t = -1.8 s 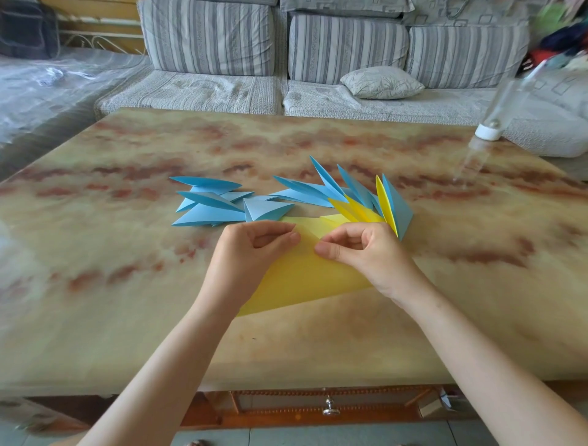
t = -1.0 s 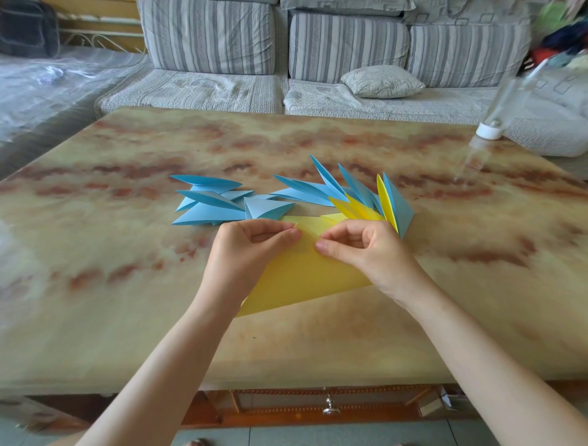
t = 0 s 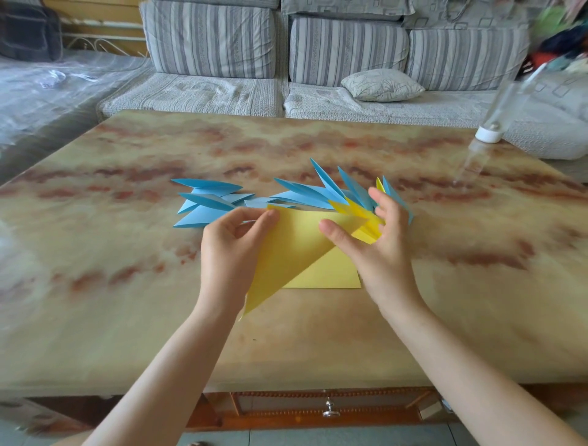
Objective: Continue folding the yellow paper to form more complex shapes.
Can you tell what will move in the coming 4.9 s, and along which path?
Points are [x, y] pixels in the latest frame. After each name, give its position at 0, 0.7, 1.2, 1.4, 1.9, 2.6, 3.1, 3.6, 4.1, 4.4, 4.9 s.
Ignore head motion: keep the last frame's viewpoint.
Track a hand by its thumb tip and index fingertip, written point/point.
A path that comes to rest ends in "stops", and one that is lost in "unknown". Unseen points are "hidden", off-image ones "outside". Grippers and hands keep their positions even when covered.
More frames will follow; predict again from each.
yellow paper folded into a triangle: [289, 246] [305, 241] [292, 232] [289, 232] [288, 228] [283, 224] [276, 224] [268, 219] [264, 220] stops
left hand: [274, 209]/[277, 217] [273, 212]/[280, 220] [259, 209]/[269, 217] [255, 207]/[265, 215] [254, 209]/[263, 214] [244, 213]/[253, 212] [242, 216]/[249, 213] [229, 214]/[236, 209] stops
right hand: [321, 224]/[362, 190] [300, 235]/[296, 235] [309, 235]/[302, 237] [313, 232]/[309, 239] [309, 234]/[307, 237] [300, 240]/[297, 246] [294, 255]/[293, 260] [282, 271]/[278, 277] [276, 271]/[281, 294] [275, 291]/[282, 299] [275, 294]/[287, 305]

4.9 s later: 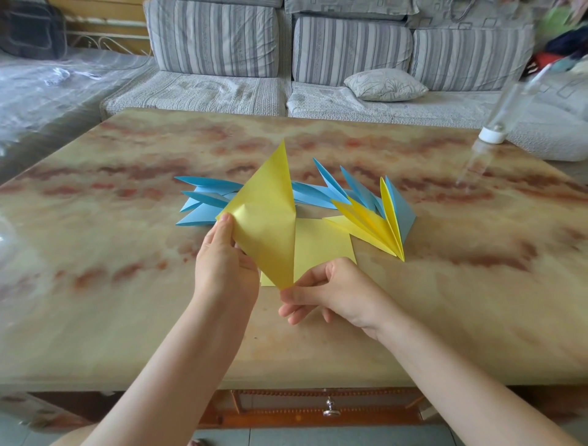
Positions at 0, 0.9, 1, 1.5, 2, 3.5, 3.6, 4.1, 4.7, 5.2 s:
yellow paper folded into a triangle: [264, 218] [306, 220] [313, 223] [306, 251] [308, 248] [312, 238] [307, 239] [302, 248] [312, 218] [302, 241]
left hand: [230, 215]/[236, 209] [273, 230]/[279, 229] [276, 230]/[276, 225] [309, 225]/[304, 221] [300, 222]/[297, 224] [299, 220]/[287, 201] [289, 227]/[288, 211] [286, 228]/[295, 217] [300, 241]/[317, 228] [275, 193]/[281, 180]
right hand: [277, 293]/[289, 304] [329, 212]/[332, 208] [333, 209]/[336, 206] [308, 226]/[307, 225] [315, 219]/[311, 220] [328, 222]/[330, 222] [326, 222]/[324, 222] [325, 254]/[321, 227] [332, 221]/[335, 217] [326, 235]/[323, 224]

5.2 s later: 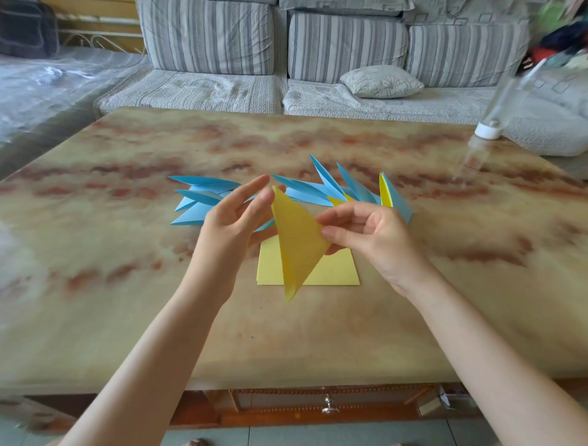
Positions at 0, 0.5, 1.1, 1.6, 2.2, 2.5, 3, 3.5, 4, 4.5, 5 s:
yellow paper folded into a triangle: [298, 239] [297, 243] [304, 243] [304, 233] [315, 234] [311, 254] [305, 257] [306, 261] [311, 249] [308, 250] [300, 263]
left hand: [269, 190]/[276, 177] [268, 196]/[273, 186] [273, 199]/[275, 190] [262, 197]/[266, 190] [268, 205]/[272, 194] [306, 233]/[310, 227] [303, 236]/[307, 232] [313, 238]/[312, 234] [304, 225]/[311, 221] [300, 224]/[305, 222] [305, 222]/[304, 227]
right hand: [322, 232]/[318, 221] [313, 230]/[313, 222] [316, 228]/[318, 221] [321, 221]/[317, 216] [329, 212]/[331, 212] [313, 231]/[318, 227] [320, 234]/[320, 227] [322, 235]/[329, 237] [325, 217]/[327, 216] [320, 222]/[321, 220] [305, 235]/[306, 232]

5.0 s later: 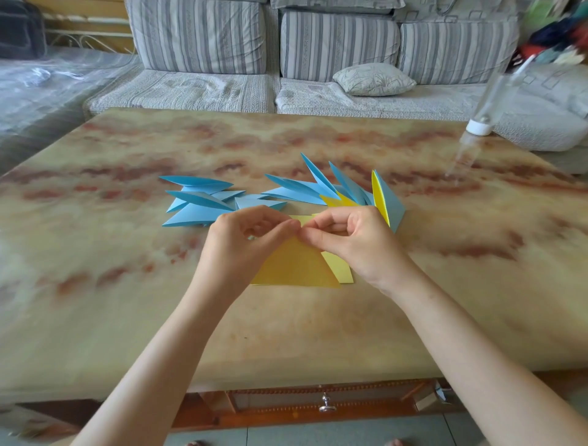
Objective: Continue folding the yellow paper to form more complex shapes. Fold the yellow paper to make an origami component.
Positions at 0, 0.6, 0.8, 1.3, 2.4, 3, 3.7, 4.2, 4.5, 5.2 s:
yellow paper folded into a triangle: [292, 262] [285, 255] [281, 253] [275, 249] [295, 266] [378, 254] [385, 251] [393, 247] stops
yellow paper sheet: [341, 270] [341, 270] [341, 270] [341, 270] [341, 270] [303, 253] [305, 258] [300, 257] [297, 255] [288, 258]
left hand: [297, 221]/[296, 226] [278, 211]/[280, 219] [274, 210]/[276, 217] [267, 208]/[269, 215] [299, 226]/[298, 234] [312, 284]/[309, 248] [313, 290]/[309, 245] [297, 275]/[297, 252] [288, 270]/[290, 251] [255, 258]/[248, 257]
right hand: [297, 234]/[298, 231] [304, 248]/[306, 248] [309, 252]/[311, 253] [311, 253]/[318, 265] [307, 251]/[309, 240] [395, 241]/[398, 241] [321, 248]/[322, 246] [308, 308]/[295, 242] [324, 261]/[312, 255] [311, 262]/[316, 259]

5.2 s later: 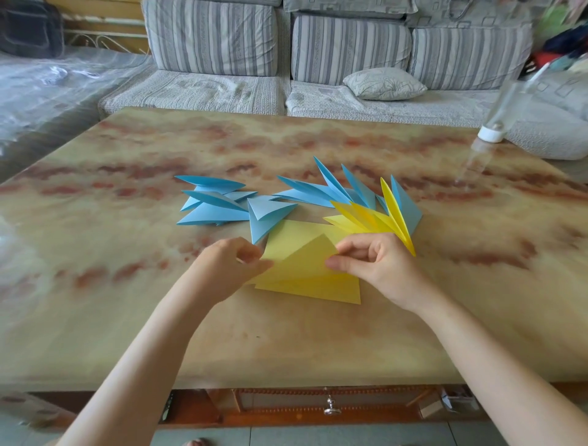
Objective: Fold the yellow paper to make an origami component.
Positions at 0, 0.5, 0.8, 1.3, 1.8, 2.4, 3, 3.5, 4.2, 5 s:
yellow paper sheet: [301, 259] [299, 255] [295, 251] [312, 238] [312, 261] [307, 268] [304, 273] [302, 273] [296, 227] [316, 239]
left hand: [268, 259]/[260, 257] [268, 249]/[251, 239] [262, 266]/[265, 234] [273, 243]/[285, 241] [304, 236]/[306, 225] [301, 236]/[304, 229] [305, 233]/[307, 231] [304, 232]/[305, 232] [270, 198]/[278, 199] [285, 215]/[290, 211]
right hand: [324, 264]/[330, 261] [319, 274]/[323, 271] [325, 272]/[328, 263] [333, 239]/[339, 234] [316, 252]/[325, 221] [313, 256]/[321, 250] [315, 256]/[319, 248] [315, 255]/[319, 247] [313, 221]/[300, 235] [313, 230]/[315, 230]

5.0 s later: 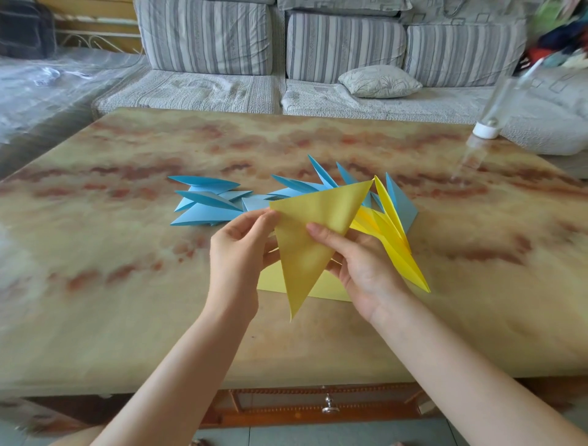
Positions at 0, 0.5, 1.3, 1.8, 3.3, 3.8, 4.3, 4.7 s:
yellow paper sheet: [310, 237] [301, 231] [294, 225] [295, 219] [286, 260] [258, 245] [299, 277] [304, 276]
left hand: [278, 214]/[284, 210] [283, 215]/[286, 218] [273, 211]/[280, 207] [273, 211]/[280, 207] [282, 228]/[282, 229] [244, 215]/[246, 219] [301, 241]/[301, 247] [293, 243]/[292, 246]
right hand: [306, 229]/[309, 229] [308, 226]/[300, 231] [316, 223]/[308, 230] [316, 225]/[317, 223] [319, 240]/[322, 242] [365, 217]/[365, 232] [300, 245]/[301, 238] [305, 242]/[308, 243]

